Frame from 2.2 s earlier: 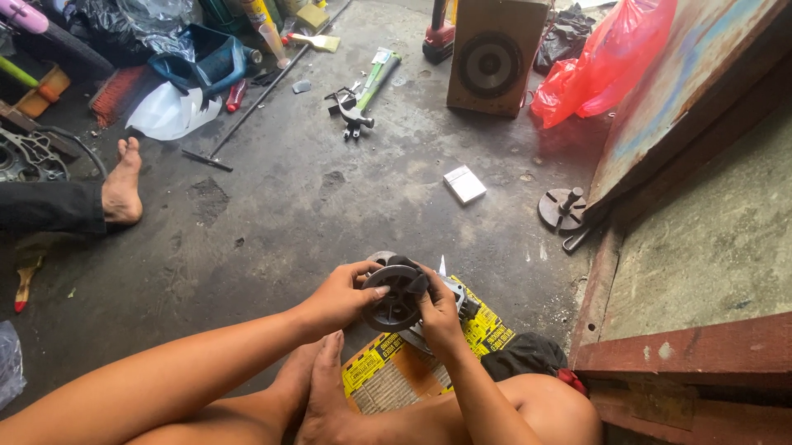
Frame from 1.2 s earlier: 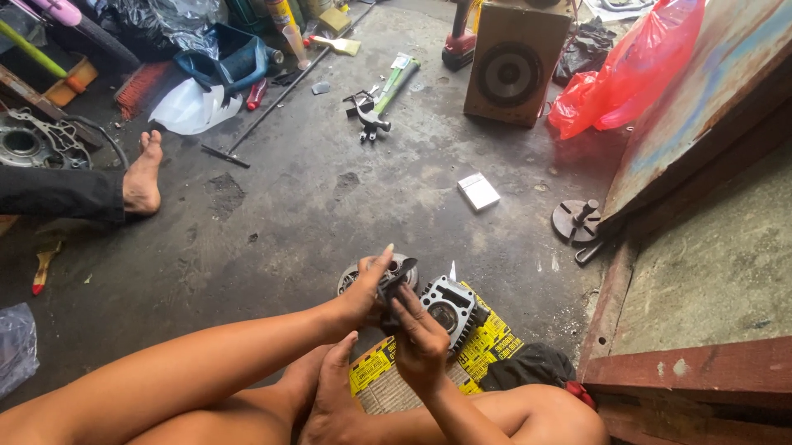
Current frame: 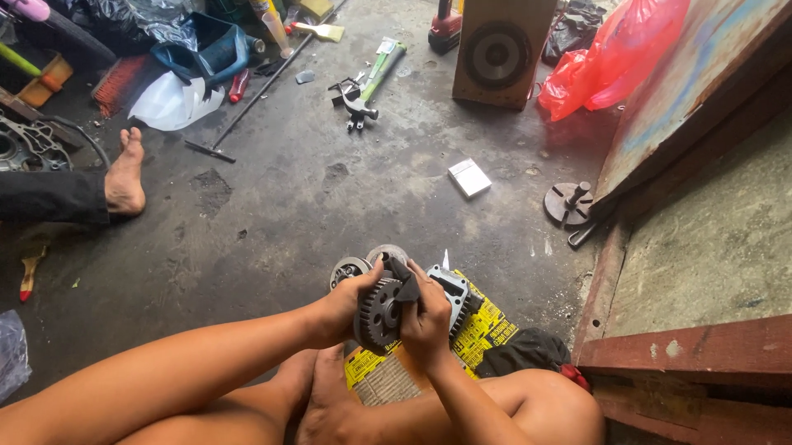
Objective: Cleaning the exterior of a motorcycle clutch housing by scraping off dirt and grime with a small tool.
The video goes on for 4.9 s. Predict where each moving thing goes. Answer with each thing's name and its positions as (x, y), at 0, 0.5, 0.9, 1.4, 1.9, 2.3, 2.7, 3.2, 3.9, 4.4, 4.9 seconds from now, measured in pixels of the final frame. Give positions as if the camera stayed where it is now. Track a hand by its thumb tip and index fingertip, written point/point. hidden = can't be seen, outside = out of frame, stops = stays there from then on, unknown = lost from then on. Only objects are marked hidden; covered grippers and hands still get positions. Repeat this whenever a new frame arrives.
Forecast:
round toothed metal clutch hub: (380, 313) (378, 309) (379, 309) (374, 301) (370, 288) (365, 299) (370, 295) stops
small dark piece of sandpaper: (403, 282) (407, 296) (391, 308) (401, 289) (390, 296) (387, 303) (391, 298) (393, 296) (393, 293) stops
left hand: (378, 258)/(406, 298) (395, 270)/(403, 307) (384, 263)/(388, 314) (371, 256)/(394, 289) (367, 247)/(387, 276) (370, 260)/(382, 280) (379, 265)/(387, 275) (379, 266)/(383, 282) (381, 272)/(386, 274) (385, 272)/(392, 274) (379, 262)/(392, 281)
right hand: (404, 292)/(398, 270) (402, 302)/(396, 286) (391, 310)/(384, 286) (398, 296)/(391, 285) (393, 309)/(387, 287) (385, 315)/(379, 298) (395, 307)/(390, 293) (396, 314)/(396, 288) (402, 329)/(427, 271) (402, 319)/(425, 267) (418, 320)/(435, 267)

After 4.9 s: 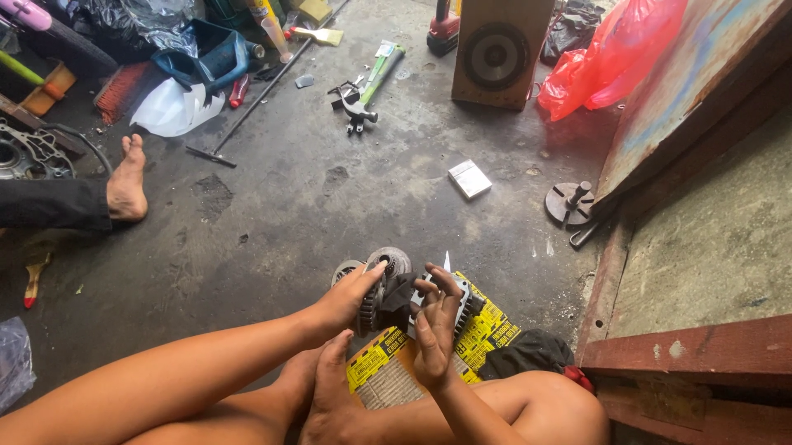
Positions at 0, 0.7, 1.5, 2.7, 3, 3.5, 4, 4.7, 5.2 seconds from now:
round toothed metal clutch hub: (372, 299) (381, 296) (379, 300) (418, 288) (425, 290) (422, 286) (420, 290) (416, 289) (410, 282)
small dark piece of sandpaper: (397, 293) (392, 314) (395, 307) hidden hidden hidden hidden hidden (438, 282)
left hand: (378, 265)/(391, 283) (392, 285)/(383, 265) (381, 263)/(397, 282) (415, 330)/(418, 288) (411, 331)/(413, 286) (410, 328)/(414, 284) stops
right hand: (418, 322)/(434, 269) (430, 315)/(441, 262) (395, 340)/(424, 279) (480, 287)/(473, 261) (483, 287)/(473, 262) (483, 288)/(473, 260) (480, 288)/(470, 262) stops

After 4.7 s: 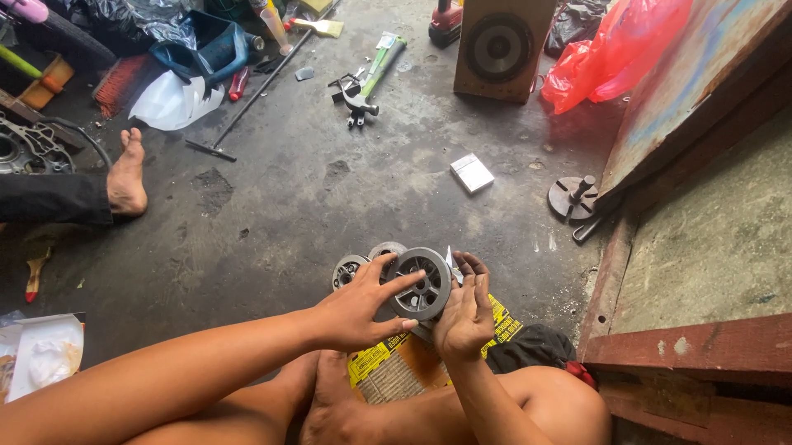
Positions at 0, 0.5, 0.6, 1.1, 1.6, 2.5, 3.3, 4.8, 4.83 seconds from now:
round toothed metal clutch hub: (417, 284) (411, 278) (406, 280) (401, 289) (394, 293) (397, 304) (395, 293) (385, 279) (385, 278)
small dark piece of sandpaper: hidden (439, 278) (434, 278) (434, 281) (425, 284) hidden (424, 290) (422, 285) (421, 284)
left hand: (413, 326)/(421, 275) (412, 321)/(416, 276) (414, 319)/(411, 276) (414, 334)/(398, 246) (405, 341)/(398, 250) (405, 349)/(404, 265) (407, 340)/(400, 251) (384, 318)/(374, 242) (384, 318)/(374, 242)
right hand: (482, 284)/(471, 257) (479, 287)/(468, 256) (475, 287)/(464, 256) (467, 286)/(451, 254) (461, 291)/(445, 253) (433, 277)/(423, 255) (461, 287)/(443, 252) (416, 318)/(445, 272) (415, 320)/(441, 272)

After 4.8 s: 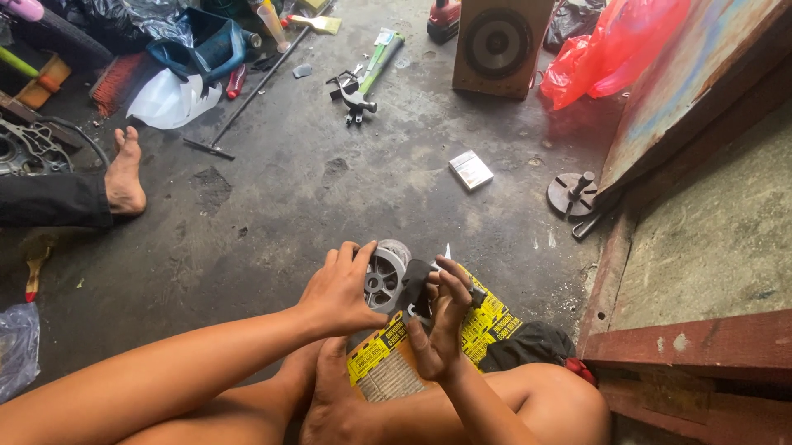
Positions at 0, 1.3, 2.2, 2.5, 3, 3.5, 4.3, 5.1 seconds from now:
round toothed metal clutch hub: (381, 279) (393, 306) (408, 295) (406, 293) (432, 280) (431, 278) (432, 280) (397, 299)
small dark piece of sandpaper: (416, 286) (411, 311) hidden hidden hidden hidden hidden hidden
left hand: (380, 319)/(369, 243) (385, 335)/(429, 272) (408, 340)/(403, 253) (410, 343)/(403, 254) (411, 328)/(414, 266) (409, 332)/(420, 269) (408, 327)/(412, 266) (406, 344)/(399, 251)
right hand: (410, 322)/(436, 273) (420, 308)/(442, 255) (473, 293)/(463, 247) (478, 291)/(463, 246) (496, 281)/(486, 247) (493, 281)/(484, 249) (493, 281)/(483, 250) (460, 296)/(443, 251)

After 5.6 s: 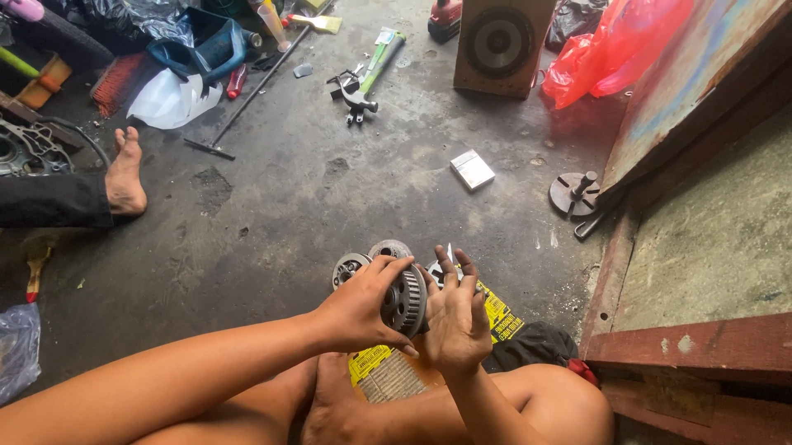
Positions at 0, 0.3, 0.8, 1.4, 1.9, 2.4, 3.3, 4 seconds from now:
small dark piece of sandpaper: hidden (425, 312) (425, 315) (428, 309) (427, 313) (431, 304) (426, 305) (432, 292)
left hand: (405, 352)/(409, 257) (409, 352)/(408, 256) (415, 354)/(408, 255) (416, 353)/(409, 251) (417, 353)/(409, 253) (420, 349)/(409, 247) (418, 345)/(403, 248) (423, 340)/(403, 243)
right hand: (476, 297)/(456, 249) (465, 286)/(454, 245) (469, 287)/(456, 248) (481, 285)/(462, 243) (484, 287)/(460, 244) (484, 283)/(462, 241) (478, 283)/(457, 242) (487, 281)/(465, 241)

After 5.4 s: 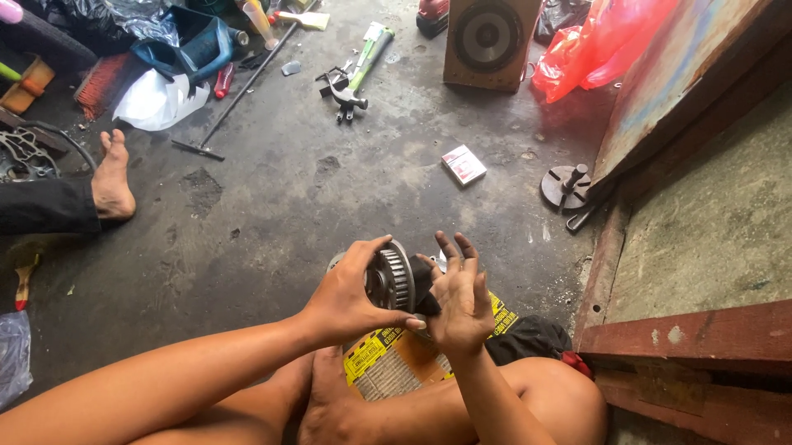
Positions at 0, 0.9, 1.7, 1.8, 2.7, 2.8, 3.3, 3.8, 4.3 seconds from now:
round toothed metal clutch hub: (390, 279) (391, 296) (390, 294) (391, 293) (389, 279) (388, 278) (390, 283) (387, 289) (389, 299)
small dark piece of sandpaper: (423, 286) (421, 308) (420, 309) (420, 308) (422, 282) (421, 281) (419, 285) (414, 302) hidden
left hand: (420, 328)/(392, 239) (412, 345)/(394, 256) (410, 342)/(389, 258) (411, 341)/(390, 255) (418, 321)/(386, 240) (418, 321)/(386, 241) (413, 328)/(386, 246) (405, 335)/(384, 253) (411, 344)/(391, 256)
right hand: (477, 278)/(457, 235) (466, 281)/(443, 240) (455, 285)/(439, 241) (458, 283)/(441, 239) (472, 278)/(455, 237) (473, 279)/(454, 237) (465, 278)/(447, 236) (453, 285)/(435, 240) (454, 286)/(438, 244)

